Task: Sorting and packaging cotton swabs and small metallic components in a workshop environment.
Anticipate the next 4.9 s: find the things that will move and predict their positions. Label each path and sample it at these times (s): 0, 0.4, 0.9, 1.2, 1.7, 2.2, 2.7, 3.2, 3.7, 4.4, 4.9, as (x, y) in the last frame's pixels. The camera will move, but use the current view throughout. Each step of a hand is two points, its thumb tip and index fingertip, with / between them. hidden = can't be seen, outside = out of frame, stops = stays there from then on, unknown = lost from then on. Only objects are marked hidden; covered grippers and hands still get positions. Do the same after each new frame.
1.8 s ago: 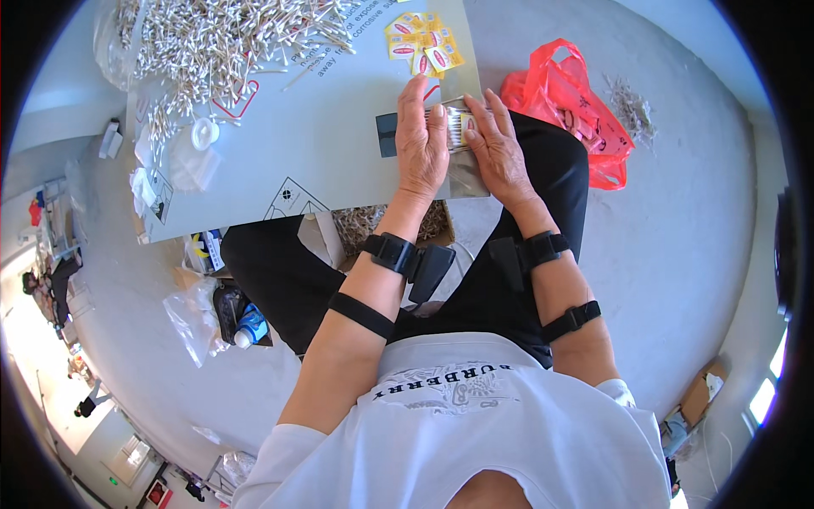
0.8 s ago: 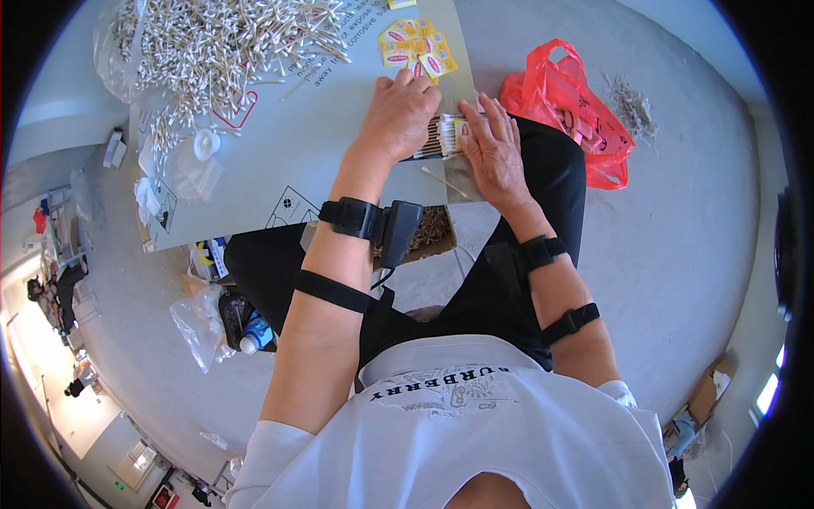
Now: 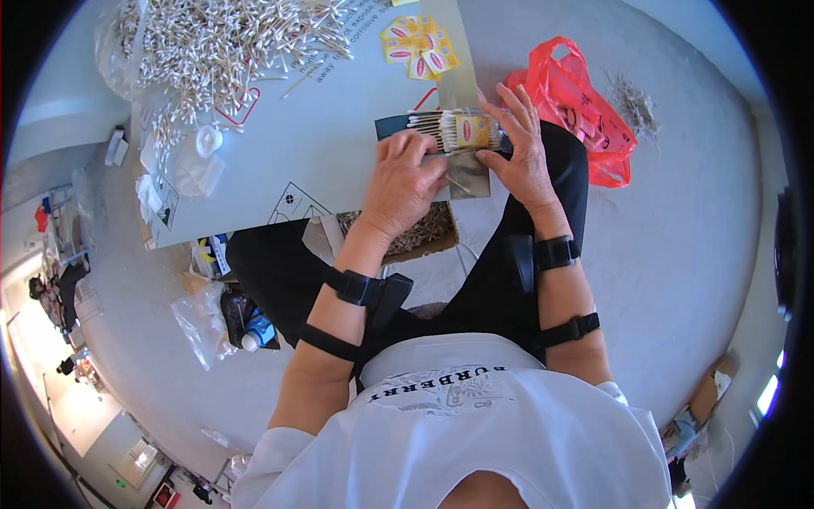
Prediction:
clear packet of cotton swabs with yellow label: (463, 131) (459, 131) (461, 130) (460, 129) (467, 132) (474, 129) (474, 130) (474, 129) (471, 132) (482, 129) (487, 128)
left hand: (438, 180)/(442, 166) (407, 163)/(405, 157) (438, 150)/(439, 139) (443, 116)/(434, 87) (421, 106)/(412, 82) (445, 95)/(448, 78) (457, 129)/(420, 95) (453, 124)/(424, 92) unknown
right hand: (480, 155)/(483, 103) (475, 132)/(471, 103) (474, 132)/(470, 101) (471, 131)/(470, 100) (497, 101)/(481, 116) (493, 100)/(482, 118) (507, 116)/(497, 116) (510, 106)/(494, 114) (514, 107)/(493, 114) (523, 113)/(500, 104) (495, 127)/(499, 119)

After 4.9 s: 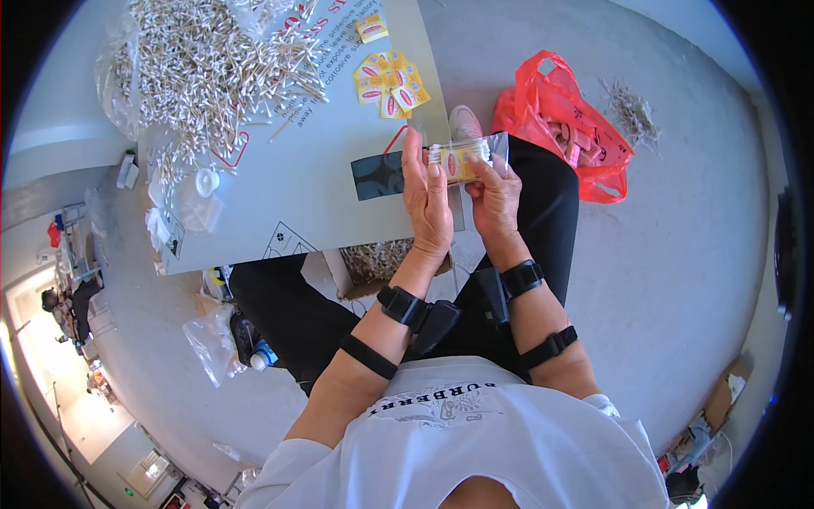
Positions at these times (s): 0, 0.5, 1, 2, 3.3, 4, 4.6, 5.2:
clear packet of cotton swabs with yellow label: (460, 162) (467, 160) (476, 161) (483, 161) (484, 159) (468, 159) stops
left hand: (433, 163)/(406, 127) (433, 161)/(413, 128) (434, 168)/(427, 145) (410, 128)/(430, 138) (415, 148)/(432, 146) (426, 148)/(416, 133) (421, 155)/(419, 140) (426, 147)/(439, 124)
right hand: (471, 158)/(477, 148) (450, 162)/(459, 149) (462, 161)/(467, 152) (456, 159)/(469, 147) (452, 159)/(465, 144) (463, 151)/(466, 148) (444, 161)/(448, 156) (434, 172)/(442, 162)

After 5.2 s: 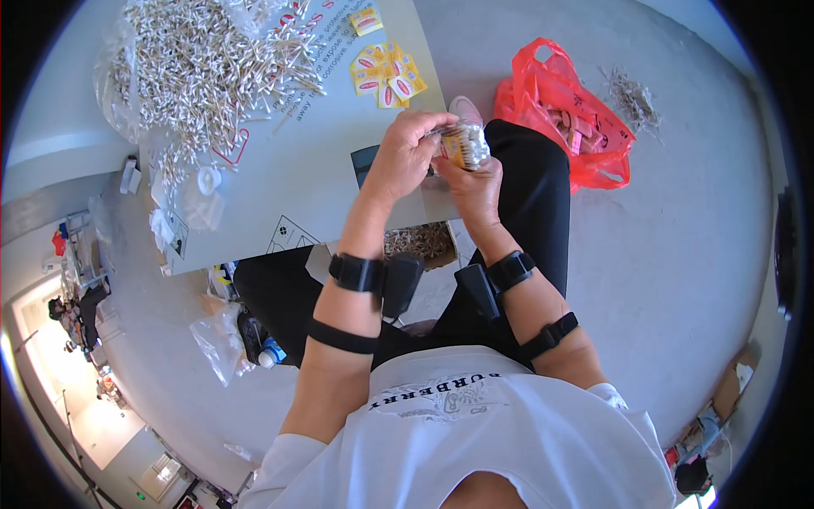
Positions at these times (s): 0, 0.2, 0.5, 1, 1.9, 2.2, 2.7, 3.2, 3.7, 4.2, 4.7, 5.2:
clear packet of cotton swabs with yellow label: (463, 146) (453, 150) (436, 155) (436, 155) (442, 148) (466, 144) (478, 143) (460, 148) (460, 149) (462, 148) (467, 147) (469, 148)
left hand: (425, 136)/(437, 112) (427, 143)/(444, 131) (417, 140)/(431, 134) (435, 175)/(449, 139) (466, 164)/(456, 118) (476, 170)/(436, 113) (500, 177)/(464, 122) (416, 161)/(399, 130) (401, 137)/(401, 124) (389, 130)/(405, 130) (402, 122)/(416, 122) (401, 122)/(416, 122)
right hand: (434, 160)/(442, 151) (431, 163)/(443, 154) (427, 168)/(441, 158) (429, 167)/(441, 156) (429, 163)/(439, 149) (497, 132)/(471, 109) (500, 133)/(474, 116) (482, 130)/(476, 107) (485, 126)/(470, 114) (483, 129)/(478, 116) (467, 140)/(473, 125) (466, 140)/(472, 123)

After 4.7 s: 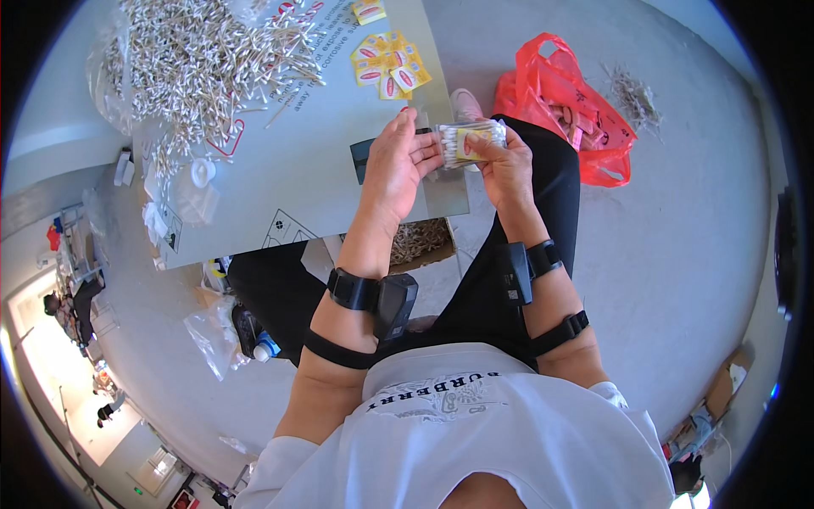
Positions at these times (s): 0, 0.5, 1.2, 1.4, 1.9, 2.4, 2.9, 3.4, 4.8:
clear packet of cotton swabs with yellow label: (471, 141) (473, 142) (475, 141) (477, 141) (527, 136) (457, 184) (399, 190) (390, 192) (388, 187)
left hand: (405, 114)/(418, 115) (404, 114)/(419, 114) (407, 122)/(418, 120) (410, 122)/(421, 118) (472, 134)/(480, 116) (440, 199)/(441, 191) (391, 194)/(383, 194) (382, 194)/(375, 193) (381, 190)/(372, 190)
right hand: (471, 134)/(477, 119) (470, 134)/(476, 117) (477, 131)/(479, 125) (478, 131)/(479, 125) (537, 121)/(538, 116) (453, 151)/(444, 154) (412, 192)/(405, 177) (407, 185)/(408, 185) (399, 183)/(403, 181)

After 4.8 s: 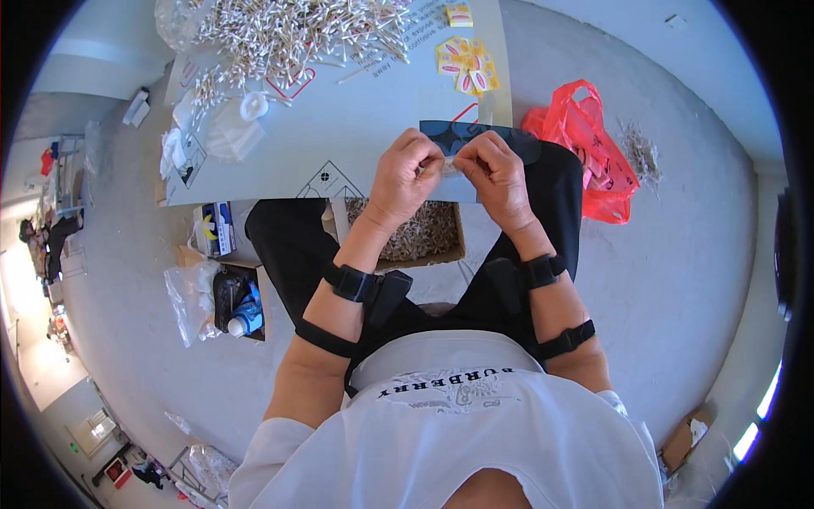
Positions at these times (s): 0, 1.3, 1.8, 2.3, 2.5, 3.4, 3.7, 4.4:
left hand: (441, 166)/(434, 163) (428, 158)/(430, 151) (433, 160)/(434, 155) (434, 162)/(432, 160) (431, 160)/(432, 158) (450, 168)/(450, 164) (447, 168)/(450, 160) (457, 174)/(457, 156)
right hand: (459, 163)/(465, 162) (465, 157)/(475, 156) (465, 159)/(474, 157) (468, 162)/(470, 158) (496, 164)/(497, 157) (460, 169)/(465, 169) (468, 162)/(470, 162) (465, 176)/(466, 159)

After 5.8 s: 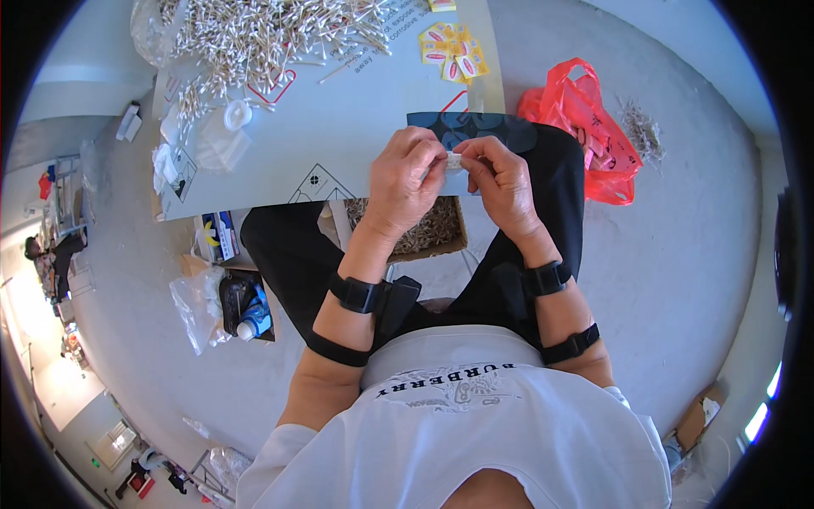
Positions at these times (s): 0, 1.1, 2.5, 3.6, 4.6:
clear packet of cotton swabs with yellow label: (454, 162) (460, 180) (459, 190) (442, 200) (433, 180)
left hand: (439, 160)/(439, 154) (471, 200)/(458, 167) (472, 215)/(457, 177) (433, 176)/(427, 163) (432, 173)/(418, 177)
right hand: (464, 160)/(463, 158) (460, 202)/(465, 171) (463, 202)/(464, 179) (449, 203)/(451, 193) (455, 194)/(449, 180)

